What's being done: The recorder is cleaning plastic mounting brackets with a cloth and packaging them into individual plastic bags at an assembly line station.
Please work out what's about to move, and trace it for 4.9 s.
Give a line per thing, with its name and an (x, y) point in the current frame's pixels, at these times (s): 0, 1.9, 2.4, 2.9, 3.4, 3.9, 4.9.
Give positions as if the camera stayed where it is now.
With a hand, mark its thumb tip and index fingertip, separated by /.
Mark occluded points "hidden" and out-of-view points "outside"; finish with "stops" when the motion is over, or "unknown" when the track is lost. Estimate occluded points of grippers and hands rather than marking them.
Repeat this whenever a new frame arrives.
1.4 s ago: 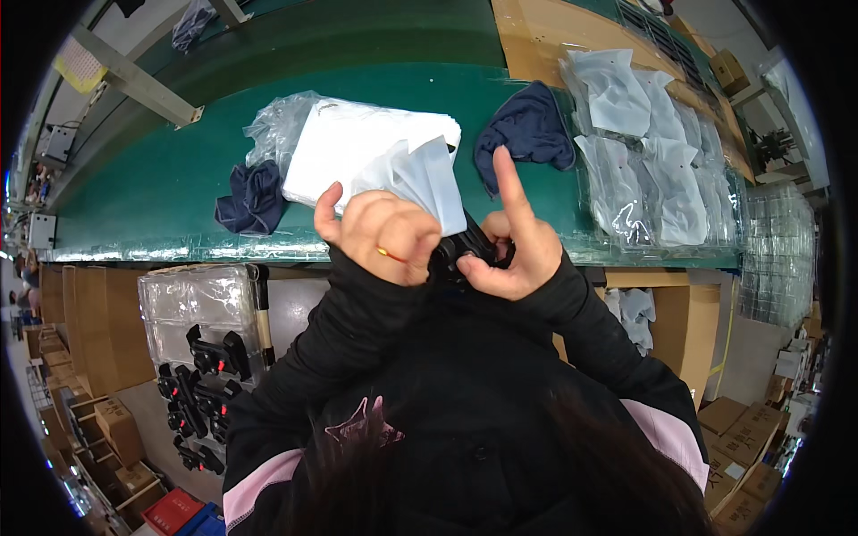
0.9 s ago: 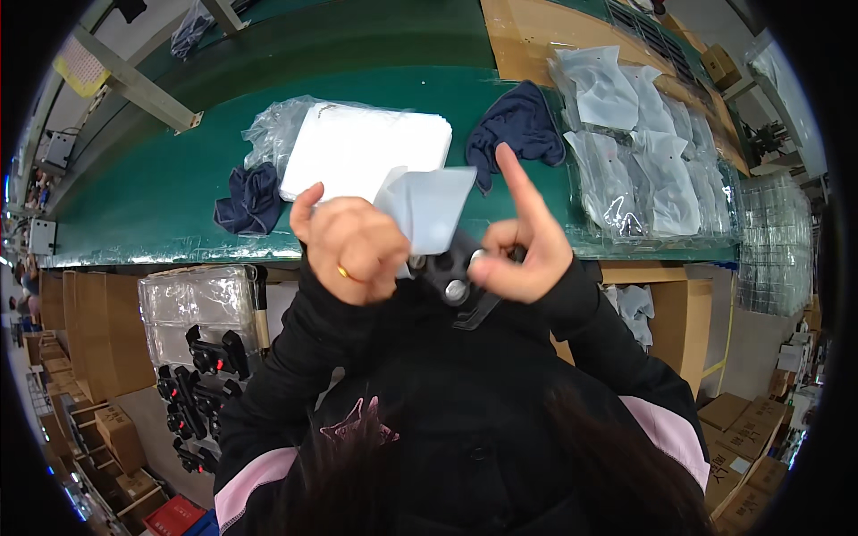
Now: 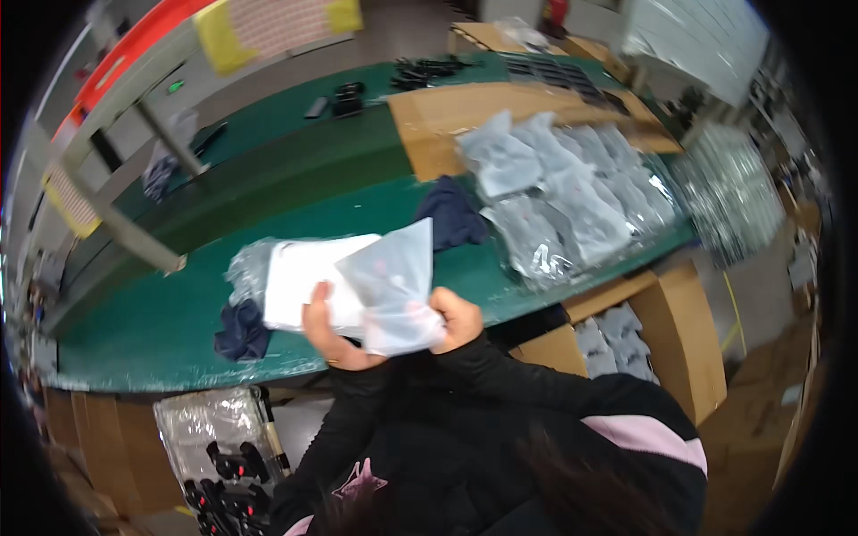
black mounting bracket with red button: (236, 464) (236, 464) (240, 464) (190, 446) (280, 345) (329, 356) (388, 316)
left hand: (398, 315)/(324, 300) (113, 514)/(90, 498) (214, 477)/(207, 458) (210, 461)/(176, 444) (233, 324)/(281, 311) (300, 329)/(339, 314) (393, 346)/(350, 293)
right hand: (409, 307)/(437, 317) (369, 407)/(342, 372) (468, 367)/(456, 365) (513, 384)/(511, 378) (320, 419)/(311, 388) (385, 459)/(364, 443) (384, 352)/(367, 308)

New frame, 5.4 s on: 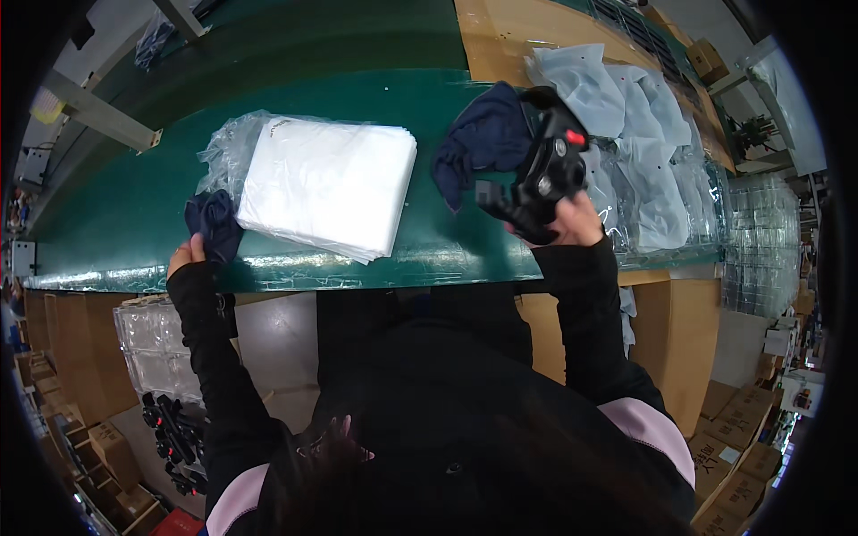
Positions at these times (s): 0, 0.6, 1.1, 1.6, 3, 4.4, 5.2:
black mounting bracket with red button: (547, 167) (528, 192) (457, 228) (509, 196) (426, 182) hidden hidden
frosted plastic bag: hidden hidden hidden (333, 177) (483, 164) hidden hidden
navy blue cloth: (483, 138) (487, 115) (491, 144) stops
left hand: (196, 243)/(191, 245) (487, 166)/(482, 156) (417, 237)/(378, 151) (378, 206)/(364, 198) (447, 250)/(459, 189) (153, 423)/(144, 407) (82, 336)/(100, 298)
right hand: (571, 199)/(540, 166) (520, 245)/(542, 203) (478, 246)/(470, 215) (507, 237)/(513, 191) (542, 174)/(563, 178) (599, 213)/(576, 171) (330, 321)/(284, 202)

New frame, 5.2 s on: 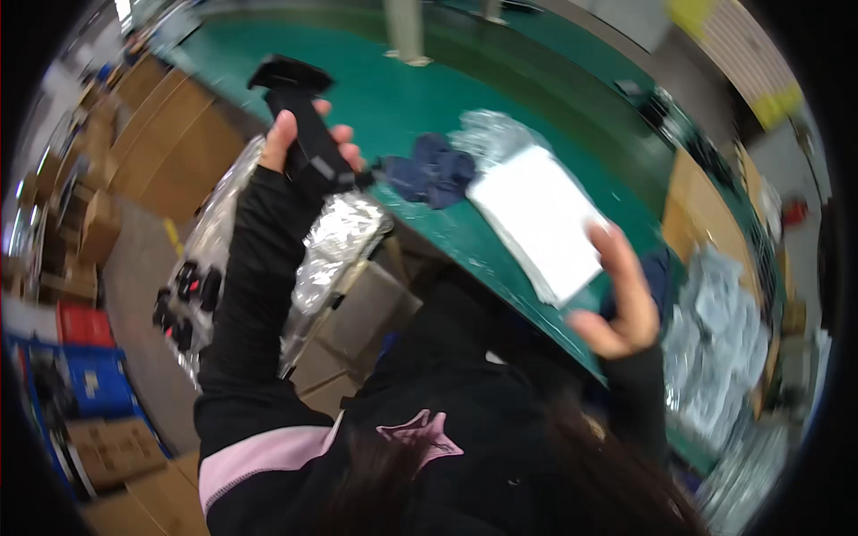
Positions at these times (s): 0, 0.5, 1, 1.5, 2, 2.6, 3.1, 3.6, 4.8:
black mounting bracket with red button: (308, 134) (582, 225) (580, 219) (582, 221) (577, 259) (579, 300) (579, 331) (538, 353) (590, 223)
navy blue cloth: (654, 281) (654, 281) (654, 281) (654, 281) (631, 282) (580, 260) (631, 291) (474, 385) (639, 289)
left hand: (281, 118)/(324, 115) (568, 178)/(593, 203) (569, 180)/(602, 209) (564, 160)/(607, 188) (585, 226)/(604, 208) (620, 319)/(635, 292) (624, 285)/(632, 296) (555, 319)/(572, 321) (560, 163)/(634, 194)
right hand: (565, 322)/(608, 232) (553, 354)/(584, 331) (604, 340)/(663, 289) (543, 353)/(569, 331) (590, 308)/(615, 284) (616, 344)/(637, 301) (687, 275)/(666, 268) (519, 438)/(507, 429) (682, 290)/(703, 286)

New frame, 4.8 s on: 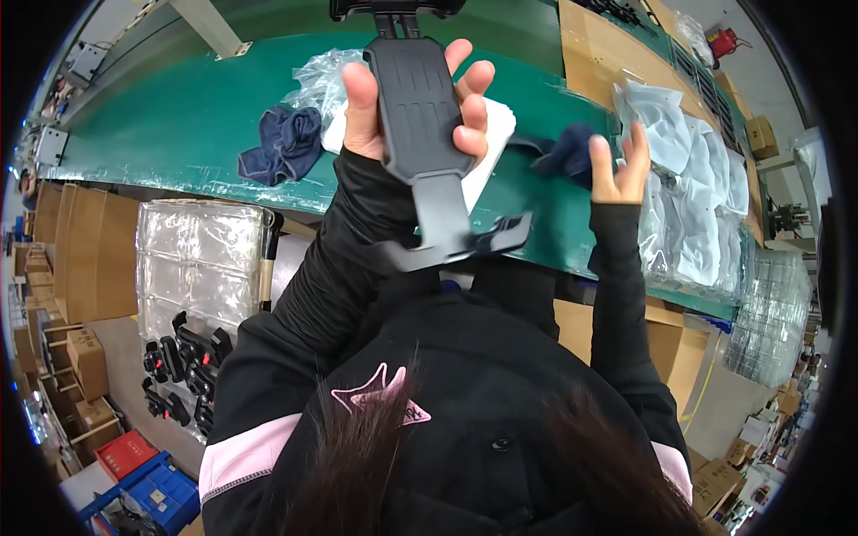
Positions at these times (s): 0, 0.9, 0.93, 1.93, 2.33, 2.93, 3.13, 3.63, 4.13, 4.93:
black mounting bracket with red button: (417, 114) (533, 189) (540, 184) (492, 171) (514, 177) (597, 155) (600, 184) (701, 180) hidden hidden
frosted plastic bag: hidden (423, 123) (423, 123) (482, 126) (502, 147) (592, 152) (597, 172) (693, 167) hidden hidden
left hand: (335, 74)/(465, 53) (272, 166)/(262, 156) (272, 160)/(262, 151) (443, 141)/(441, 135) (485, 210)/(508, 207) (545, 193)/(562, 121) (564, 229)/(602, 177) (580, 291)/(620, 279) (345, 244)/(347, 186) (168, 369)/(151, 345)
right hand: (608, 139)/(636, 126) (530, 230)/(536, 195) (532, 230)/(539, 194) (514, 201)/(507, 168) (529, 222)/(573, 130) (615, 174)/(625, 193) (638, 196)/(646, 194) (692, 211)/(735, 178) (732, 188)/(745, 181) (594, 251)/(579, 206)

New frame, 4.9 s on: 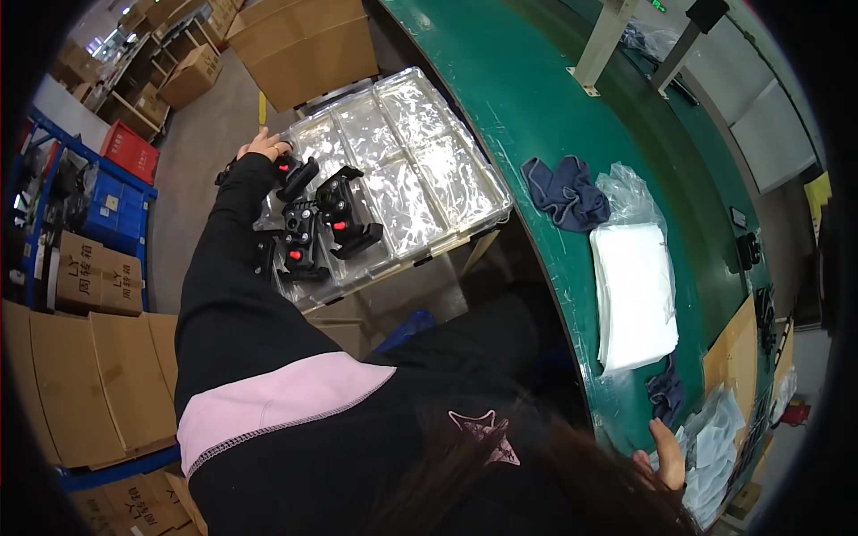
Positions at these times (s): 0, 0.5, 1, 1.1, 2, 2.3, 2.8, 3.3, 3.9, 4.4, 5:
black mounting bracket with red button: (288, 172) (559, 184) (663, 340) (662, 343) (679, 343) (662, 332) (655, 362) (654, 396) (660, 377) (673, 358) (686, 460)
navy blue cloth: (665, 391) (665, 391) (665, 391) (665, 391) (652, 358) (666, 469) (605, 421) (683, 410) (675, 408) (675, 408) (676, 400)
left hand: (271, 177)/(283, 146) (558, 147)/(578, 166) (672, 297)/(674, 329) (674, 301)/(678, 331) (683, 291)/(688, 348) (679, 289)/(680, 334) (701, 332)/(696, 348) (677, 399)/(682, 396) (708, 349)/(710, 327) (686, 334)/(683, 351) (654, 414)/(663, 410)
right hand: (637, 459)/(657, 429) (608, 361)/(666, 311) (596, 430)/(623, 417) (591, 435)/(618, 420) (613, 414)/(635, 383) (673, 470)/(700, 455) (611, 444)/(630, 437) (661, 411)/(687, 404) (662, 410)/(652, 392) (679, 447)/(693, 426) (655, 476)/(678, 461)

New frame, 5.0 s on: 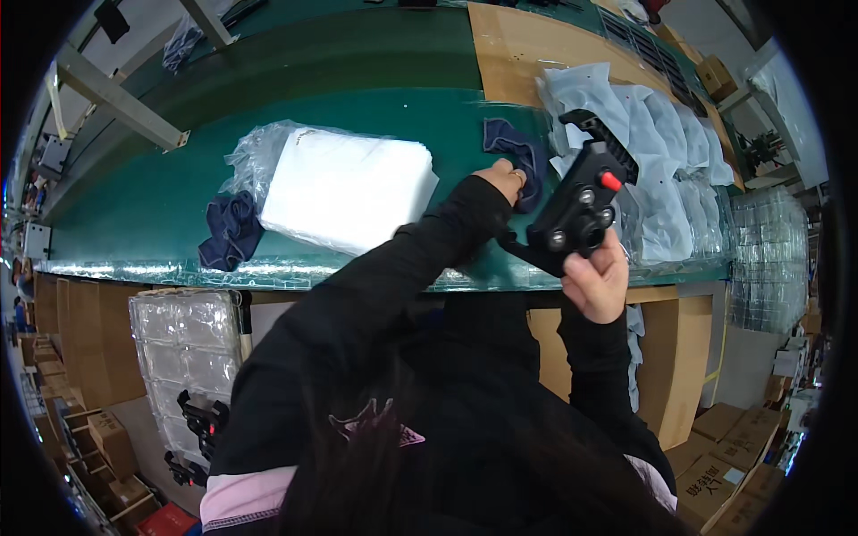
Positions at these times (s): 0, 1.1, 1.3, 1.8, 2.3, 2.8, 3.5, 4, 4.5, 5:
black mounting bracket with red button: (579, 201) (467, 204) (413, 223) (440, 237) (571, 207) (649, 187) hidden hidden hidden hidden
frosted plastic bag: (349, 188) (342, 189) (374, 211) (466, 199) (668, 206) (692, 184) hidden hidden hidden hidden
black mounting bracket with red button: (202, 415) (202, 415) (202, 415) (202, 415) (202, 415) (202, 415) (202, 415) (202, 417) (221, 278) (312, 238)
navy blue cloth: (520, 158) (507, 186) stops
left hand: (518, 197)/(522, 180) (401, 217)/(390, 220) (358, 191)/(361, 194) (414, 275)/(420, 275) (516, 278)/(574, 226) (519, 331)/(561, 319) (151, 402)/(145, 393) (204, 415)/(188, 393) (196, 255)/(249, 237) (298, 193)/(342, 175)
right hand: (565, 262)/(577, 210) (484, 249)/(495, 203) (451, 262)/(446, 213) (455, 257)/(510, 155) (597, 227)/(603, 213) (637, 222)/(693, 164) (547, 244)/(539, 225) (448, 324)/(428, 312) (270, 342)/(236, 294) (358, 368)/(345, 346)

